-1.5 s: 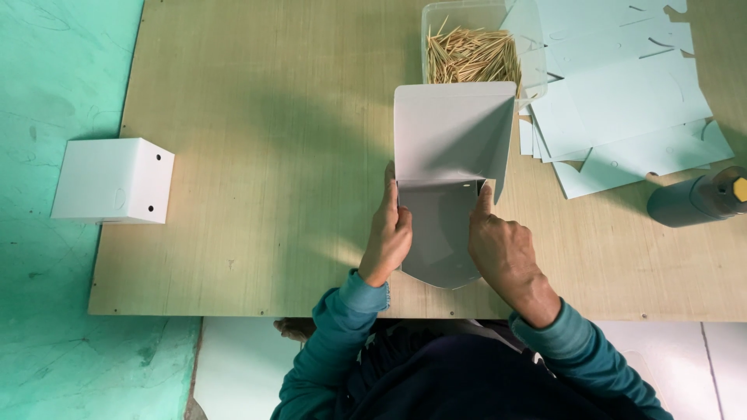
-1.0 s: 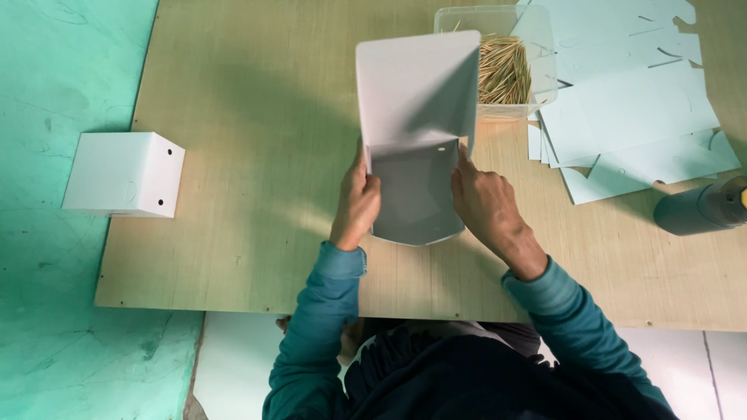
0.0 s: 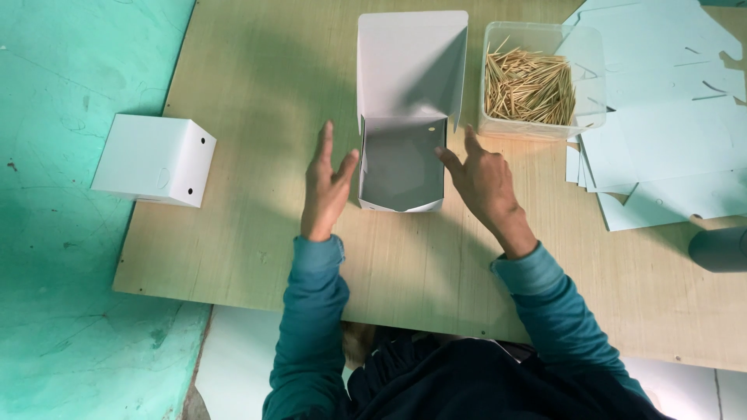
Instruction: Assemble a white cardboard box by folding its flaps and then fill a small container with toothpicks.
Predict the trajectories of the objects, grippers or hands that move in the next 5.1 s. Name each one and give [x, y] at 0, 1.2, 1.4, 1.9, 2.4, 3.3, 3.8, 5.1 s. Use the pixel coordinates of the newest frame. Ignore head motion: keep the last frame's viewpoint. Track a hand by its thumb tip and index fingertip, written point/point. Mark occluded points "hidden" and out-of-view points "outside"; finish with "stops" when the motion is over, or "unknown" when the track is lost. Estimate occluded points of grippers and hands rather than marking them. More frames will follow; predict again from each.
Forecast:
open white cardboard box: [406, 117] [409, 124] [493, 16] stops
blue toothpick holder: [720, 249] [720, 249] [720, 249] [720, 249] [734, 231] [566, 203] [531, 201] [581, 137]
clear holder cap with yellow patch: outside outside outside outside outside [598, 188] [624, 171] [612, 147]
left hand: [353, 147]/[327, 121] [401, 213]/[382, 208] [407, 221]/[395, 197] [546, 220]/[560, 202] [707, 263]/[728, 207] [557, 227]/[552, 189] [541, 233]/[525, 186] [539, 143]/[521, 123]
right hand: [443, 147]/[470, 132] [412, 213]/[427, 208] [413, 215]/[426, 191] [539, 216]/[564, 180] [737, 254]/outside [543, 229]/[557, 185] [584, 217]/[609, 172] [546, 143]/[538, 134]

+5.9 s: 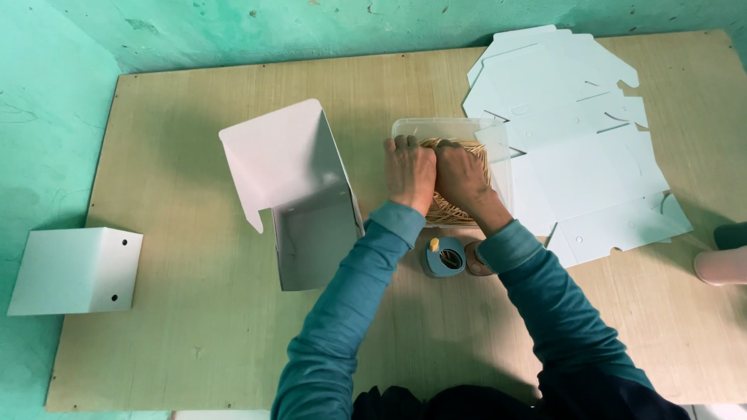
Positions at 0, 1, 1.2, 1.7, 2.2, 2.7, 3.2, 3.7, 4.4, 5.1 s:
pinch of wooden toothpicks: hidden [448, 163] [449, 196] [446, 254] [448, 231] [450, 209] [452, 187] [451, 253] [450, 219] [448, 189]
left hand: [419, 161]/[419, 167] [442, 173]/[448, 168] [456, 205]/[456, 198] [445, 260]/[438, 260] [427, 232]/[434, 227] [428, 182]/[428, 180] [441, 194]/[444, 194] [448, 262]/[450, 259] [423, 208]/[422, 213] [443, 192]/[443, 192]
right hand: [433, 170]/[435, 168] [452, 161]/[454, 157] [455, 200]/[457, 193] [448, 257]/[449, 249] [460, 235]/[456, 231] [447, 186]/[448, 183] [461, 190]/[460, 182] [457, 257]/[460, 252] [460, 202]/[460, 196] [457, 189]/[455, 184]

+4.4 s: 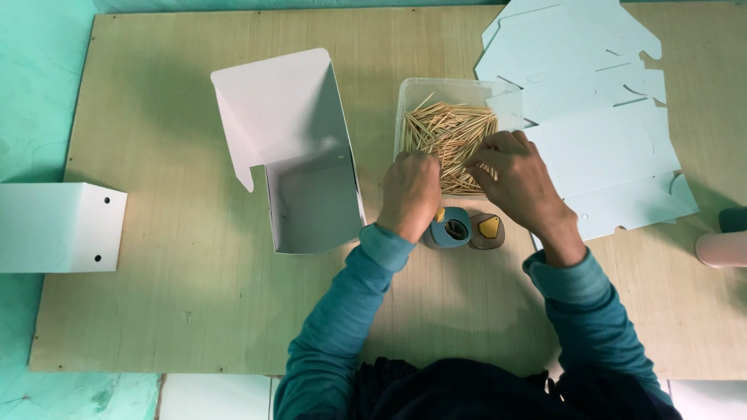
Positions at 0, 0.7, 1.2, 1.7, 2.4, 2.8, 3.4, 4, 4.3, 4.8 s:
pinch of wooden toothpicks: [461, 187] [461, 154] [462, 217] hidden hidden [456, 143] [476, 204] [461, 216] [463, 204] [468, 185]
left hand: [431, 174]/[430, 180] [455, 157]/[454, 158] [455, 218]/[460, 211] [430, 187]/[448, 178] [432, 153]/[430, 163] [454, 151]/[448, 152] [472, 213]/[468, 205] [454, 208]/[453, 207] [445, 193]/[446, 195] [446, 154]/[441, 163]
right hand: [472, 169]/[473, 163] [471, 154]/[468, 149] [474, 217]/[477, 208] [460, 208]/[460, 202] [445, 146]/[448, 143] [467, 139]/[473, 140] [480, 205]/[487, 196] [464, 220]/[469, 212] [475, 207]/[478, 203] [460, 163]/[459, 156]

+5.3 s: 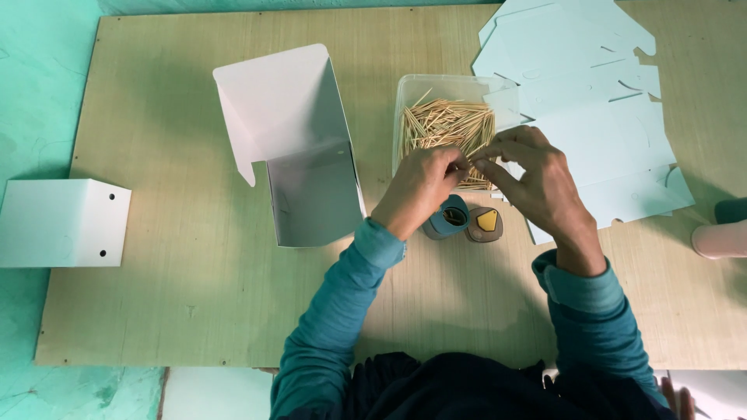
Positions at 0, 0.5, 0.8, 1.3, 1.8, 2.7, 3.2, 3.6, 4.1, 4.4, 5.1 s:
pinch of wooden toothpicks: [469, 162] [466, 211] [461, 214] hidden hidden [461, 207] [455, 213] [457, 197] [460, 175] [462, 161] [456, 216]
left hand: [462, 171]/[463, 171] [454, 213]/[453, 209] [449, 217]/[451, 214] [437, 175]/[429, 170] [433, 165]/[430, 174] [452, 210]/[450, 208] [448, 220]/[446, 215] [437, 161]/[438, 164] [429, 153]/[434, 152] [451, 170]/[452, 169] [450, 212]/[450, 211]
right hand: [477, 163]/[479, 155] [476, 213]/[477, 207] [470, 219]/[470, 209] [459, 169]/[460, 163] [452, 167]/[454, 166] [470, 206]/[475, 200] [463, 214]/[467, 207] [450, 165]/[451, 159] [450, 155]/[453, 149] [470, 159]/[474, 153] [464, 223]/[465, 210]

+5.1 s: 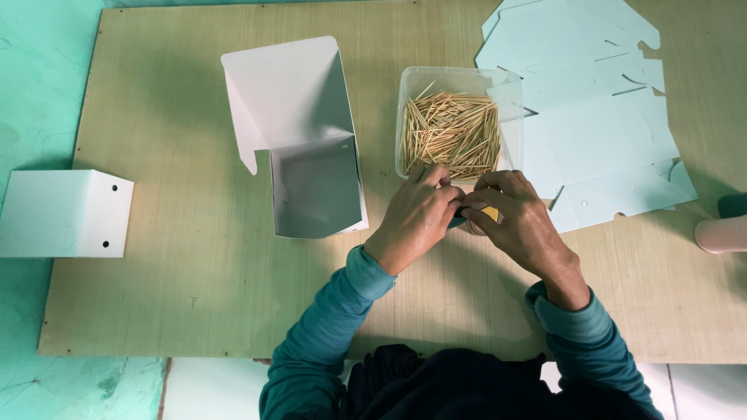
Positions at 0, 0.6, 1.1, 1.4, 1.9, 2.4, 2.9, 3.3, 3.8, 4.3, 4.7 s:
pinch of wooden toothpicks: [461, 207] [470, 187] [478, 170] [484, 158] [465, 205] [468, 183] [471, 163] [473, 147] [473, 192] [468, 203] [469, 196]
left hand: [455, 203]/[455, 201] [455, 151]/[450, 163] [458, 154]/[454, 161] [478, 162]/[468, 165] [461, 208]/[459, 207] [453, 163]/[444, 181] [449, 149]/[447, 151] [468, 150]/[463, 154] [467, 202]/[466, 196] [460, 201]/[457, 197] [443, 153]/[442, 156]
right hand: [469, 213]/[471, 201] [475, 152]/[473, 148] [474, 143]/[473, 137] [494, 156]/[496, 148] [472, 208]/[479, 199] [488, 163]/[487, 157] [472, 158]/[470, 146] [480, 144]/[483, 139] [483, 194]/[486, 184] [476, 206]/[477, 194] [465, 146]/[464, 139]

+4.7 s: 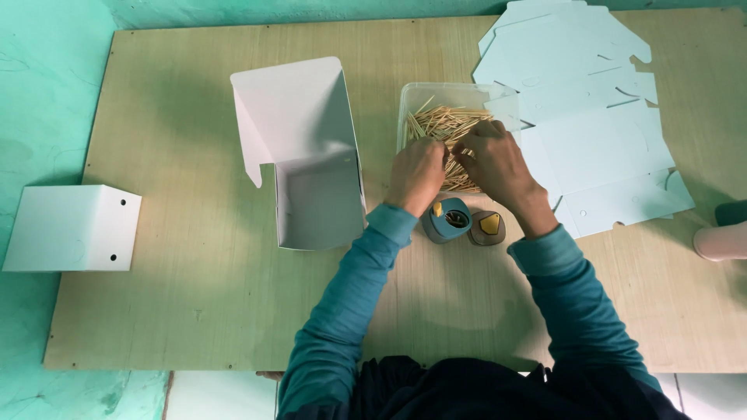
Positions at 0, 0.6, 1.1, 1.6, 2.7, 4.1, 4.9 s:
pinch of wooden toothpicks: [462, 204] [462, 193] [463, 183] [465, 203] hidden [467, 202] hidden
left hand: [438, 163]/[437, 166] [449, 148]/[448, 151] [453, 186]/[445, 185] [459, 211]/[455, 208] [423, 165]/[430, 150] [463, 206]/[462, 199] [439, 194]/[443, 189]
right hand: [458, 157]/[457, 150] [464, 147]/[463, 142] [478, 185]/[476, 175] [475, 209]/[472, 198] [467, 172]/[463, 162] [471, 203]/[475, 193] [461, 207]/[458, 202]

